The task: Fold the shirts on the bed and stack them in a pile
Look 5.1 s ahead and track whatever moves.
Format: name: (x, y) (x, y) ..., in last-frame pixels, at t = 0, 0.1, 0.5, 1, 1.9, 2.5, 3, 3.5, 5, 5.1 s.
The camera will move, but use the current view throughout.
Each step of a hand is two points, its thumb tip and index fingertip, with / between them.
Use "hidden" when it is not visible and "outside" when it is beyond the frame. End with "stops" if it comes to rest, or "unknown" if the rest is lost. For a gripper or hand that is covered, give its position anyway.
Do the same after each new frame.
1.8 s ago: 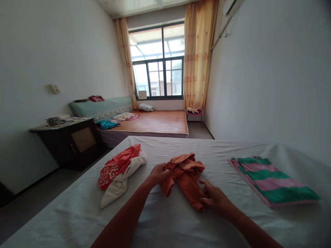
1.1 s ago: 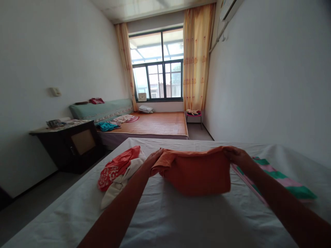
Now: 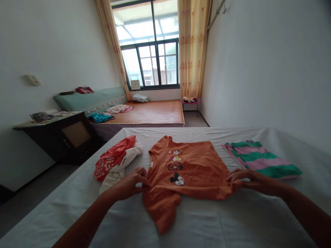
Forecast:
rust-orange Mickey T-shirt: (187, 172) (187, 172) (187, 159) (187, 161) (181, 163) (177, 165) (179, 162) (187, 161) (181, 167) (182, 168)
left hand: (145, 190)/(150, 188) (151, 182)/(152, 182) (156, 164)/(155, 156) (155, 172)/(163, 166) (158, 157)/(156, 153) (153, 160)/(159, 159) (153, 161)/(158, 163) (161, 144)/(161, 143) (154, 162)/(154, 163) (154, 159)/(155, 160)
right hand: (237, 183)/(234, 183) (229, 169)/(228, 172) (221, 160)/(221, 153) (221, 165)/(219, 160) (183, 156)/(182, 151) (178, 155)/(174, 156) (184, 156)/(179, 158) (207, 144)/(204, 143) (170, 161)/(172, 162) (171, 158)/(171, 158)

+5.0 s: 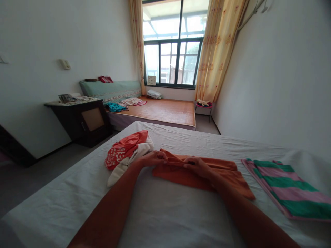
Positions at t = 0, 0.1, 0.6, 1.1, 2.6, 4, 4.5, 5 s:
rust-orange Mickey T-shirt: (195, 175) (196, 176) (213, 174) (208, 184) (171, 177) hidden outside outside
coral-red lettered T-shirt: (124, 148) (124, 148) (124, 148) (124, 148) (124, 148) (132, 142) (145, 127) (191, 158)
left hand: (166, 162)/(166, 163) (166, 159)/(166, 160) (175, 167)/(179, 159) (178, 168)/(184, 166) (168, 159)/(169, 151) (129, 151)/(127, 148) (143, 103)/(142, 102) (179, 134)/(179, 133)

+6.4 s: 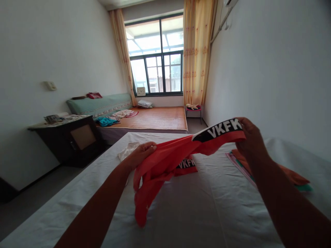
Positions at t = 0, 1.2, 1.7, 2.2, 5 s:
coral-red lettered T-shirt: (168, 160) (190, 157) (194, 163) (196, 164) (197, 162)
left hand: (157, 148)/(157, 151) (132, 163)/(136, 154) (160, 164)/(164, 158) (176, 178)/(178, 170) (144, 170)/(144, 171)
right hand: (233, 122)/(231, 122) (225, 144)/(223, 144) (238, 164)/(233, 155) (246, 153)/(244, 152) (258, 178)/(254, 177)

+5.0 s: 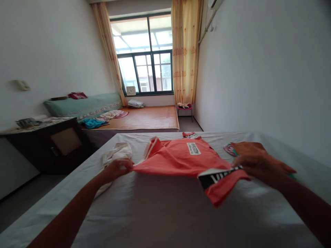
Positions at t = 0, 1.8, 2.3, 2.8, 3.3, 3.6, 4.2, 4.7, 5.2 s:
coral-red lettered T-shirt: (184, 158) (182, 170) (180, 170) (179, 157) (180, 164) (177, 164) (178, 163) (180, 162) (181, 163)
left hand: (131, 171)/(132, 172) (135, 175)/(139, 174) (135, 173)/(139, 173) (147, 155)/(146, 152) (140, 169)/(142, 166) (151, 163)/(154, 162) (162, 170)/(162, 161) (158, 168)/(159, 159) (156, 162)/(158, 159)
right hand: (235, 169)/(233, 168) (230, 190)/(228, 196) (230, 194)/(230, 200) unknown

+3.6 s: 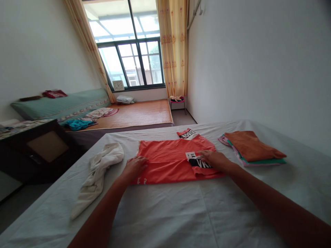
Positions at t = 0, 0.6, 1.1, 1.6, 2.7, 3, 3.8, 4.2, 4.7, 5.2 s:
coral-red lettered T-shirt: (173, 161) (174, 160) (176, 159) (177, 160) (174, 164) (175, 164) (169, 163) (168, 165) (171, 164) (180, 166)
left hand: (145, 163)/(148, 161) (157, 169)/(157, 159) (153, 168)/(153, 158) (151, 162)/(153, 158) (137, 165)/(143, 165) (154, 164)/(162, 160) (194, 157)/(192, 162) (192, 153)/(192, 153) (197, 168)/(196, 155) (139, 162)/(139, 157)
right hand: (203, 157)/(200, 156) (195, 170)/(191, 158) (210, 145)/(211, 145) (217, 135)/(217, 136) (213, 166)/(201, 160) (213, 171)/(205, 168) (216, 177)/(206, 164) (212, 156)/(210, 156) (205, 172)/(198, 161) (206, 173)/(199, 162)

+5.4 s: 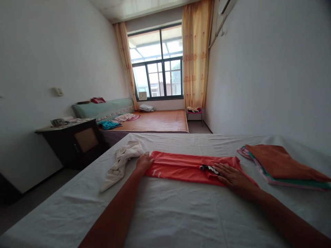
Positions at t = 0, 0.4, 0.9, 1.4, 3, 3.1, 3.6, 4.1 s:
coral-red lettered T-shirt: (191, 169) (191, 167) (196, 168) (207, 168) (206, 168) (213, 169) (212, 166) (202, 168)
left hand: (153, 159)/(150, 154) (153, 156)/(152, 155) (163, 150)/(162, 151) (193, 162)/(193, 157) (201, 150)/(201, 142) (216, 156)/(214, 148) (204, 152)/(203, 147) (200, 167)/(196, 158)
right hand: (219, 179)/(212, 167) (218, 180)/(212, 168) (231, 164)/(225, 158) (236, 164)/(229, 159) (241, 164)/(233, 161) (242, 164)/(234, 161) (238, 161)/(229, 153) (204, 164)/(199, 158)

